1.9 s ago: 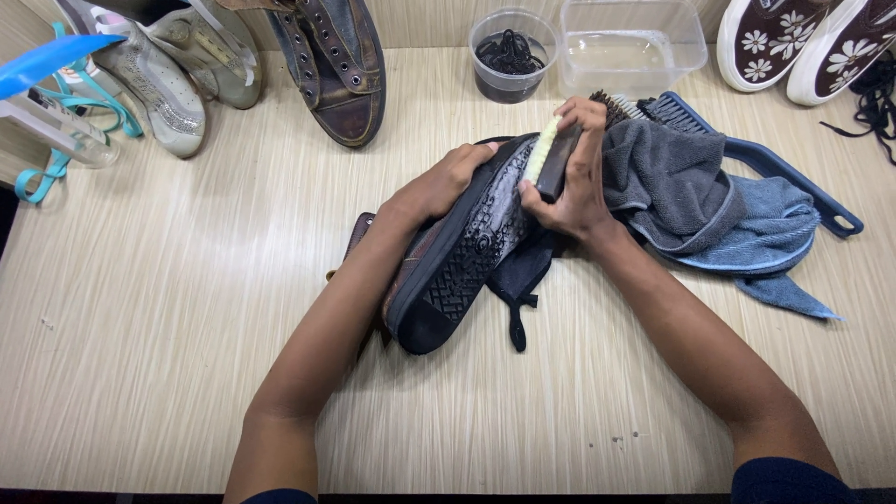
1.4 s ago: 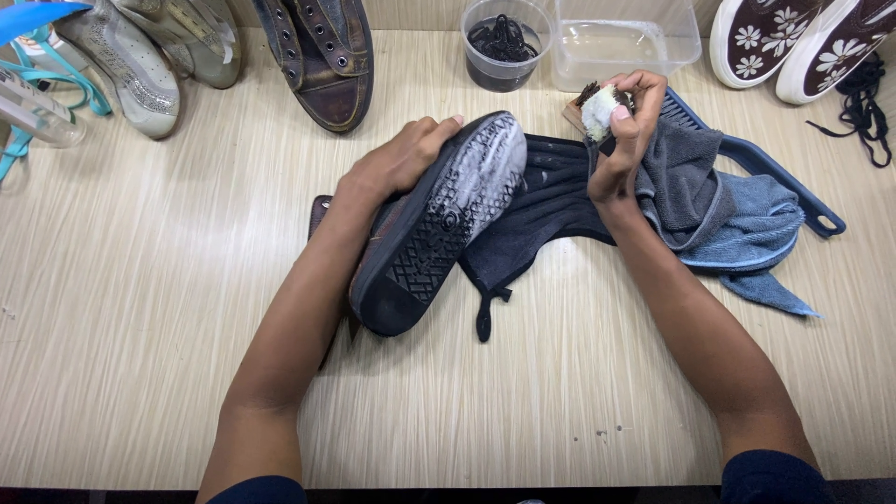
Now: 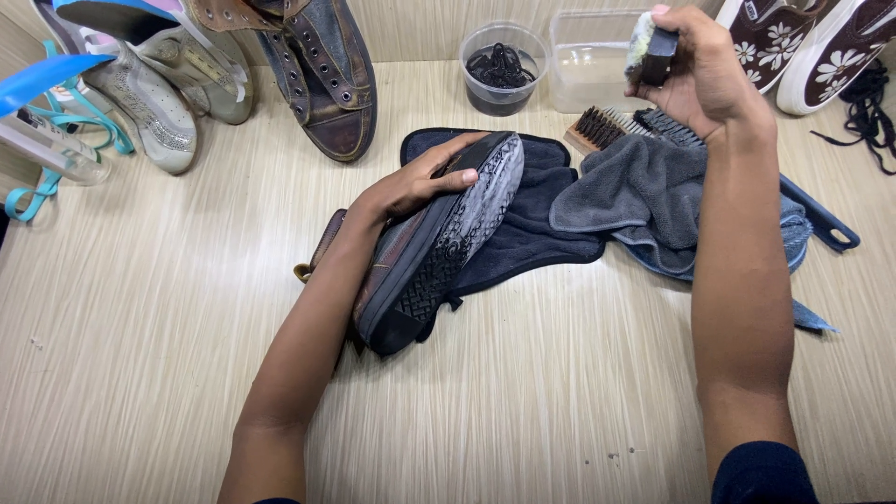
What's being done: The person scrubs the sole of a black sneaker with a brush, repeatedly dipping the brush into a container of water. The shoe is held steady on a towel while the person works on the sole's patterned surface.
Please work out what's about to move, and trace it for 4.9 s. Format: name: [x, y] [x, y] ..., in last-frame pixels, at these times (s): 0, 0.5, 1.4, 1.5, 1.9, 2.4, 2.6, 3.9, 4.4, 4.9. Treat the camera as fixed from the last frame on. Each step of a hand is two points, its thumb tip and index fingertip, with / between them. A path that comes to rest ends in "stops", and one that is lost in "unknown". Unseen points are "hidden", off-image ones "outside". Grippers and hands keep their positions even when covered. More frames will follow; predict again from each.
dark hand brush with pale yellow bristles: [651, 50] [598, 45] [606, 29] [605, 29] [609, 30] [642, 0] [507, 163] [491, 156] [480, 196] [516, 153]
left hand: [476, 174]/[498, 139] [478, 173]/[497, 138] [477, 171]/[496, 137] [477, 171]/[493, 136] [476, 171]/[492, 136] [465, 158]/[486, 167] [463, 155]/[480, 165] [455, 145]/[469, 131] [468, 133]/[482, 144] [457, 137]/[485, 149]
right hand: [656, 12]/[650, 32] [562, 54]/[624, 40] [571, 27]/outside [572, 30]/outside [566, 34]/outside outside [520, 160]/[512, 113] [477, 176]/[495, 147] [455, 233]/[477, 195] [496, 159]/[516, 134]

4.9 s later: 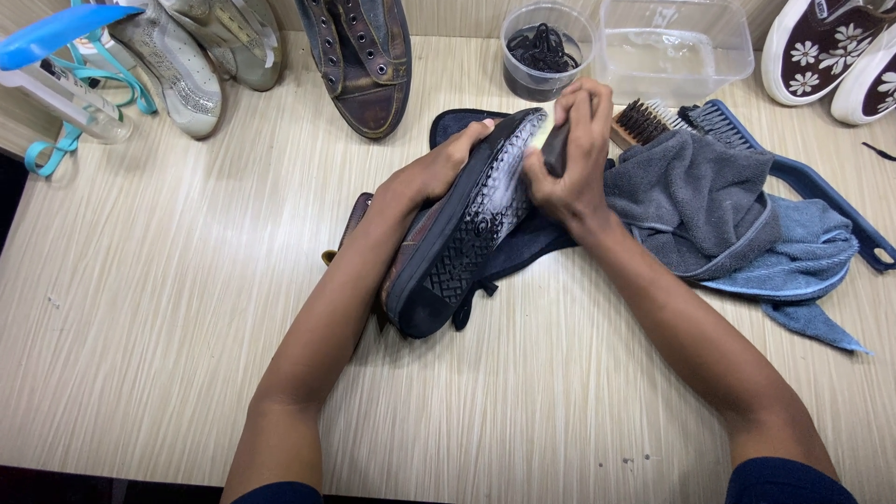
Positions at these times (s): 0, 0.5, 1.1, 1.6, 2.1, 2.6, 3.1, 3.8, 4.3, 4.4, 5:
dark hand brush with pale yellow bristles: [553, 144] [532, 140] [532, 148] [505, 205] [529, 177] [561, 122] [555, 151] [557, 131] [537, 158] [551, 149] [559, 129]
left hand: [490, 123]/[516, 137] [499, 156]/[512, 130] [508, 165]/[508, 127] [497, 114]/[511, 144] [503, 122]/[533, 128] [499, 130]/[526, 116] [502, 136]/[526, 138] [502, 141]/[524, 129] [497, 139]/[515, 127] [499, 140]/[515, 127] [516, 124]/[527, 131]
right hand: [532, 149]/[555, 125] [500, 164]/[536, 141] [505, 167]/[522, 134] [482, 247]/[494, 206] [499, 211]/[523, 170] [547, 122]/[557, 111] [530, 167]/[555, 143] [532, 159]/[579, 113] [517, 200]/[546, 132] [516, 182]/[561, 130] [527, 145]/[576, 98]

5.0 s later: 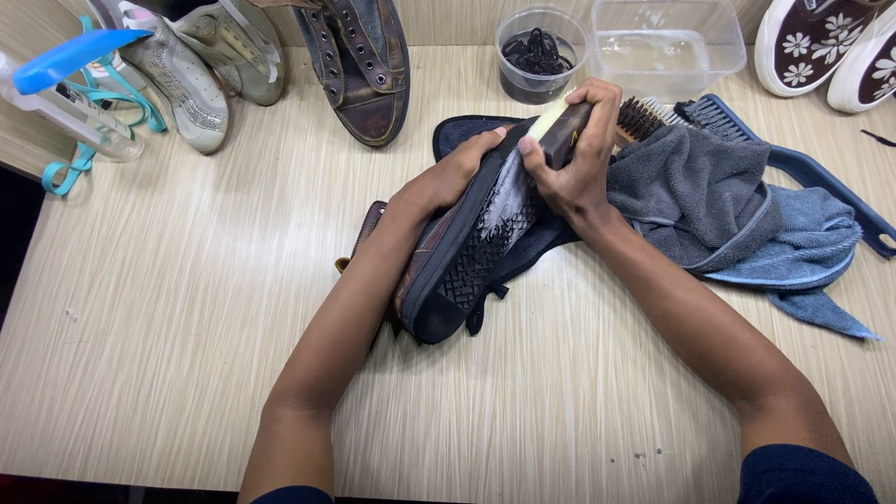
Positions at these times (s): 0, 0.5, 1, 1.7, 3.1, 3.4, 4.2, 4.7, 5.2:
brown high-top sneaker with black sole: [463, 234] [459, 234] [459, 238] [462, 233] [461, 230] [456, 225] [465, 213] [462, 214] [458, 208]
dark hand brush with pale yellow bristles: [557, 129] [524, 171] [513, 204] [540, 154] [531, 188] [521, 190] [547, 143] [514, 197] [536, 152]
left hand: [515, 126]/[526, 133] [512, 128]/[523, 130] [514, 126]/[525, 134] [499, 127]/[531, 133] [519, 115]/[526, 127] [475, 153]/[483, 134] [478, 131]/[475, 130] [502, 132]/[514, 101] [491, 127]/[504, 100]
right hand: [526, 145]/[573, 99] [493, 223]/[540, 154] [496, 259]/[514, 177] [531, 179]/[541, 125] [505, 227]/[516, 185] [499, 232]/[508, 192] [525, 162]/[542, 135] [495, 237]/[500, 197] [518, 176]/[528, 147]

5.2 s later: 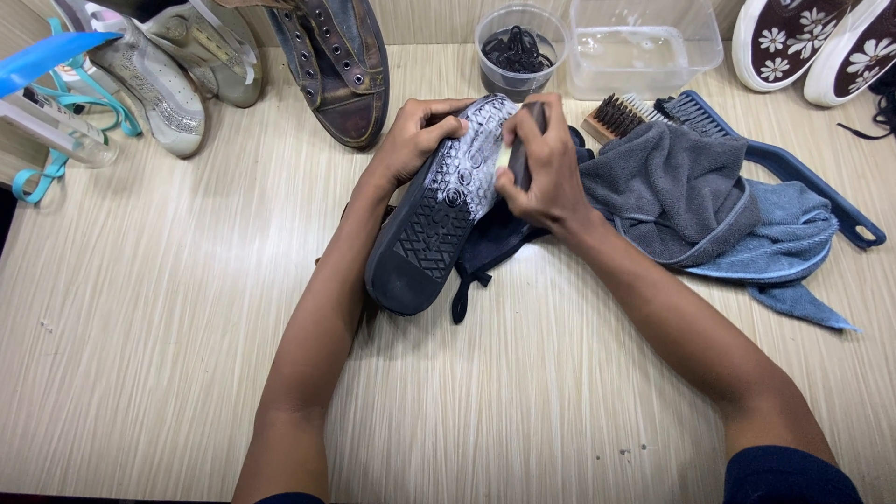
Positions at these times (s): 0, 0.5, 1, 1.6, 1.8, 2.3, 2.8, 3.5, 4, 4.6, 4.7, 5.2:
brown high-top sneaker with black sole: [441, 207] [446, 208] [441, 213] [441, 221] [452, 220] [455, 227] stops
dark hand brush with pale yellow bristles: [517, 150] [534, 131] [486, 199] [485, 203] [530, 136] [540, 122] [525, 156] [539, 128] [526, 146] [535, 141] [545, 122] [546, 129]
left hand: [472, 126]/[485, 98] [468, 126]/[484, 100] [470, 126]/[488, 101] [469, 110]/[497, 105] [474, 116]/[501, 98] [477, 123]/[509, 102] stops
right hand: [499, 175]/[509, 145] [522, 139]/[532, 124] [471, 234]/[471, 193] [475, 223]/[482, 184] [518, 145]/[527, 123] [534, 116]/[541, 107] [510, 186]/[520, 150] [516, 136]/[536, 114] [505, 181]/[522, 142] [519, 163]/[531, 137] [534, 125]/[541, 111] [536, 135]/[541, 121]

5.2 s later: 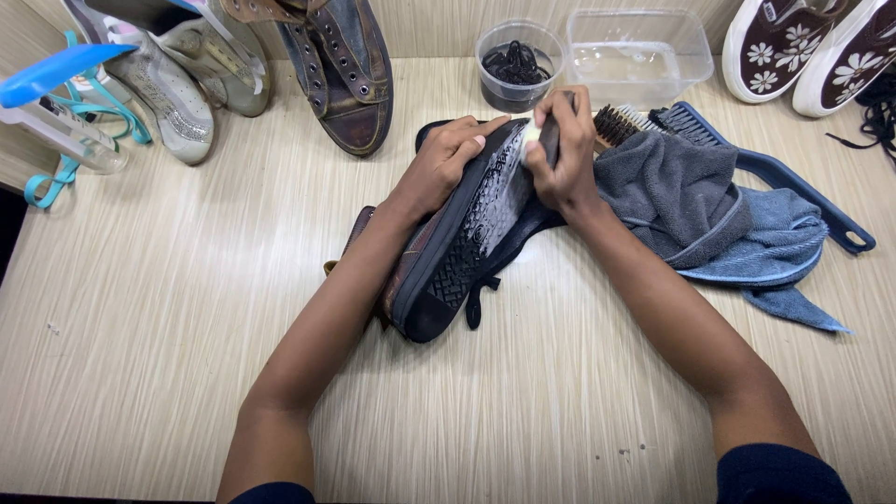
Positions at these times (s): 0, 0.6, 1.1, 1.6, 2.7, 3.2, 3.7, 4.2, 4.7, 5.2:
dark hand brush with pale yellow bristles: [543, 136] [549, 116] [521, 174] [542, 135] [530, 155] [523, 169] [548, 129] [525, 168] [534, 147] [502, 188]
right hand: [534, 141]/[538, 128] [534, 122]/[554, 89] [497, 203]/[510, 140] [516, 147]/[544, 104] [510, 169]/[529, 130] [501, 200]/[517, 154] [525, 135]/[546, 113] [499, 202]/[521, 166] [509, 158]/[532, 139] [475, 223]/[500, 187]

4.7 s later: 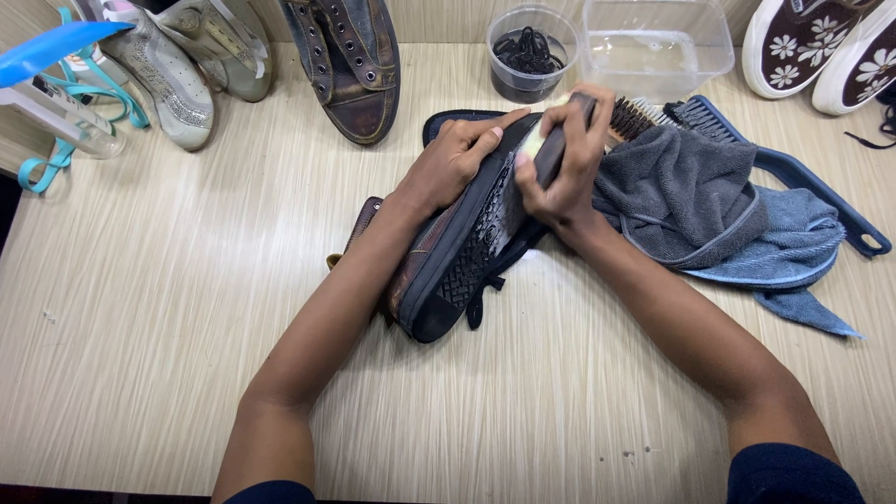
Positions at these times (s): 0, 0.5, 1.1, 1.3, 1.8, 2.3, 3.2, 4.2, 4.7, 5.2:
dark hand brush with pale yellow bristles: [549, 143] [514, 184] [545, 149] [540, 152] [557, 126] [526, 179] [523, 192] [533, 181] [548, 147] [560, 125]
right hand: [523, 153]/[546, 134] [485, 219]/[511, 183] [524, 172]/[541, 142] [520, 174]/[537, 145] [537, 128]/[558, 113] [501, 205]/[520, 169] [487, 228]/[514, 193] [506, 214]/[528, 183] [524, 161]/[546, 141] [541, 137]/[559, 119]

